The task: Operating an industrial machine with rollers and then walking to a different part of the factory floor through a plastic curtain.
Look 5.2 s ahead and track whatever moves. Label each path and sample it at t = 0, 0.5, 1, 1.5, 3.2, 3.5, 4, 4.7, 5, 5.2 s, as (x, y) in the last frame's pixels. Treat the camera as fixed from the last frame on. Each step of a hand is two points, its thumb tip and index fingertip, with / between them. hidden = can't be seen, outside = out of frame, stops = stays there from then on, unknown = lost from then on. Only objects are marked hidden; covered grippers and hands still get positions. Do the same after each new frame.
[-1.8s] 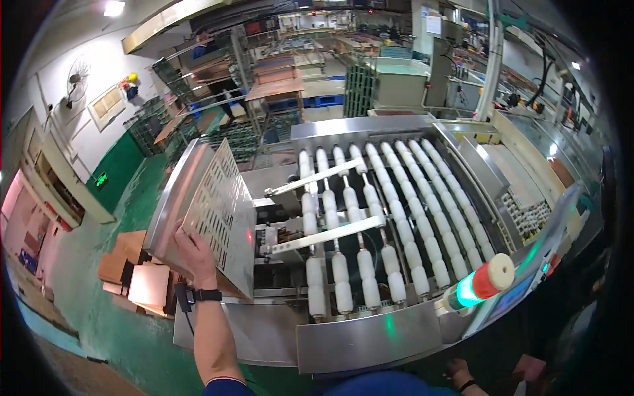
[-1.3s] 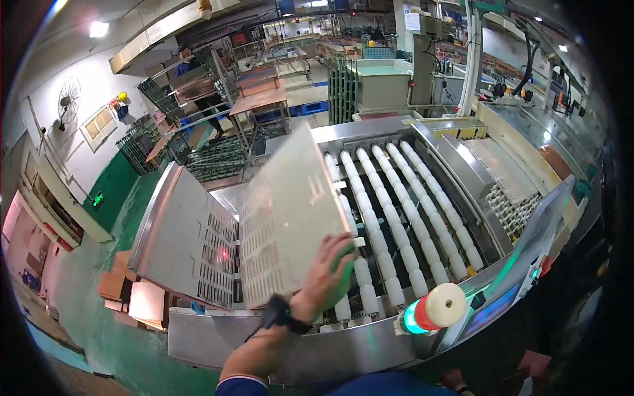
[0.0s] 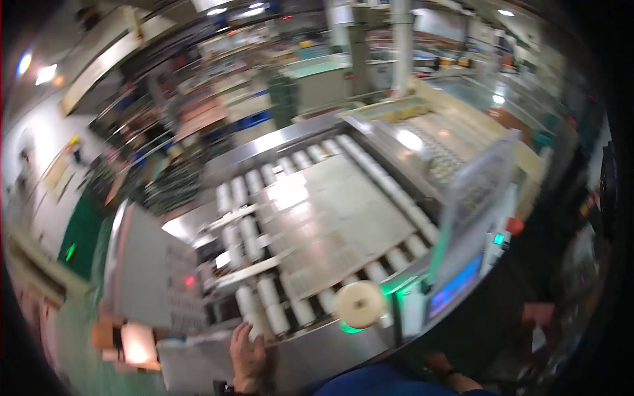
left hand: (261, 338)/(250, 327) (142, 333)/(126, 323) (135, 323)/(122, 313) (133, 317)/(126, 312) (130, 317)/(123, 311) (131, 315)/(128, 312) (129, 303)/(129, 302) (132, 312)/(135, 314) stops
right hand: (420, 368)/(424, 365) (425, 351)/(428, 347) (388, 373)/(389, 375) (385, 368)/(385, 369) (405, 366)/(407, 365) (387, 371)/(390, 366) (386, 378)/(387, 375) (390, 368)/(388, 372) stops

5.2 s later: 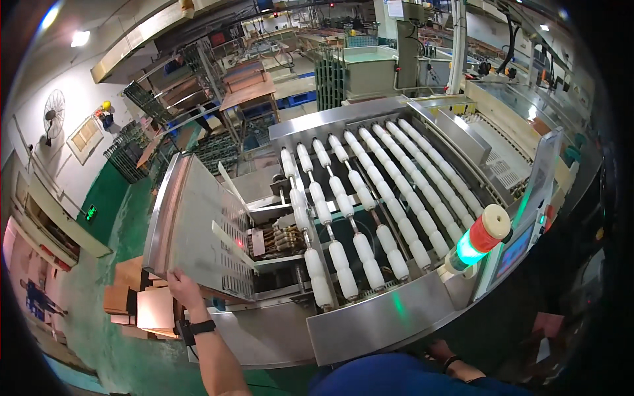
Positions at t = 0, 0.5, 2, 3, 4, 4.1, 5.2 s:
slotted beige circuit panel: (212, 233) (211, 235) (239, 215) (407, 175) stops
left hand: (176, 270)/(177, 269) (174, 268)/(176, 269) (232, 261)/(228, 253) outside outside/(312, 395) (308, 395)/(314, 395) outside
right hand: (427, 347)/(424, 351) (425, 354)/(424, 356) (421, 353)/(420, 358) (426, 372)/(424, 377) outside outside outside

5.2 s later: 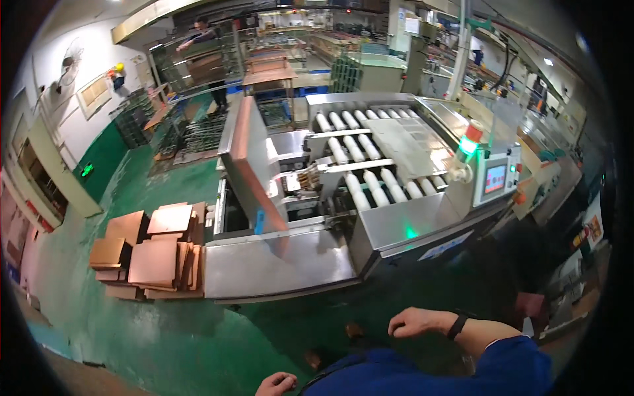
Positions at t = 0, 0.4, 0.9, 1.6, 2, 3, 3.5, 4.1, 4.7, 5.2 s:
left hand: (291, 379)/(296, 379) (260, 337)/(263, 340) (255, 186)/(250, 177) (250, 170)/(243, 165) (247, 167)/(242, 165) (338, 154)/(332, 148) (363, 146)/(359, 139) (360, 143)/(356, 138) stops
right hand: (397, 335)/(391, 336) (394, 257)/(390, 255) (419, 220)/(418, 219) (421, 220)/(420, 219) (420, 219)/(419, 218) (410, 220)/(412, 219) (403, 218)/(405, 218) stops

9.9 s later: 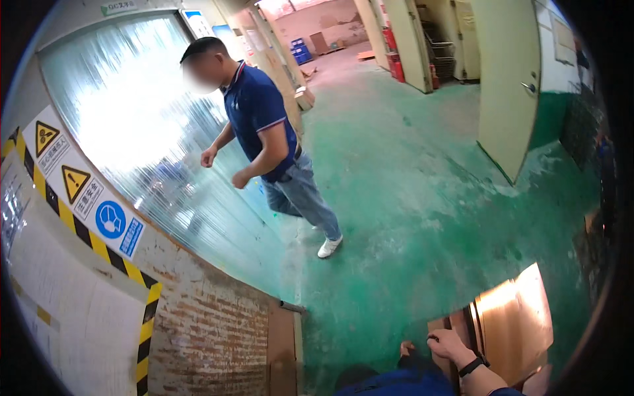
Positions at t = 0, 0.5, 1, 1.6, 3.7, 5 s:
clear plastic strip curtain: (158, 148) (158, 148) (158, 148) (175, 126) hidden hidden
left hand: (310, 395)/outside (304, 319)/(305, 320) (256, 217)/(257, 219) (227, 183)/(221, 180) (188, 178)/(189, 180) (186, 163)/(188, 164)
right hand: (429, 341)/(429, 338) (380, 241)/(381, 241) (328, 177)/(330, 180) (219, 174)/(213, 171) (196, 140)/(197, 139) (170, 141)/(169, 141)

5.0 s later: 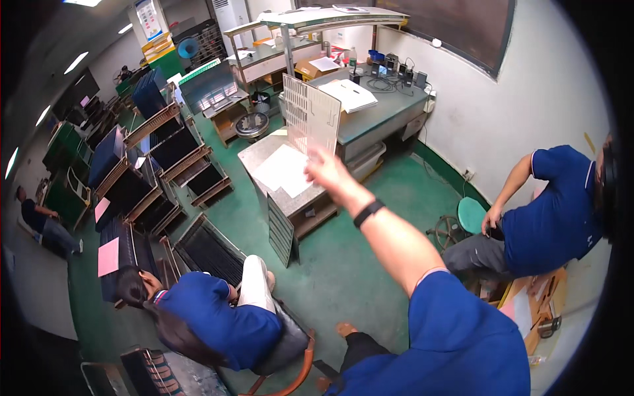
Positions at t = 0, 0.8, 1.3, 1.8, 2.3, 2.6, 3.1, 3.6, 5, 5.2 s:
right hand: (308, 170)/(307, 152) outside outside unknown

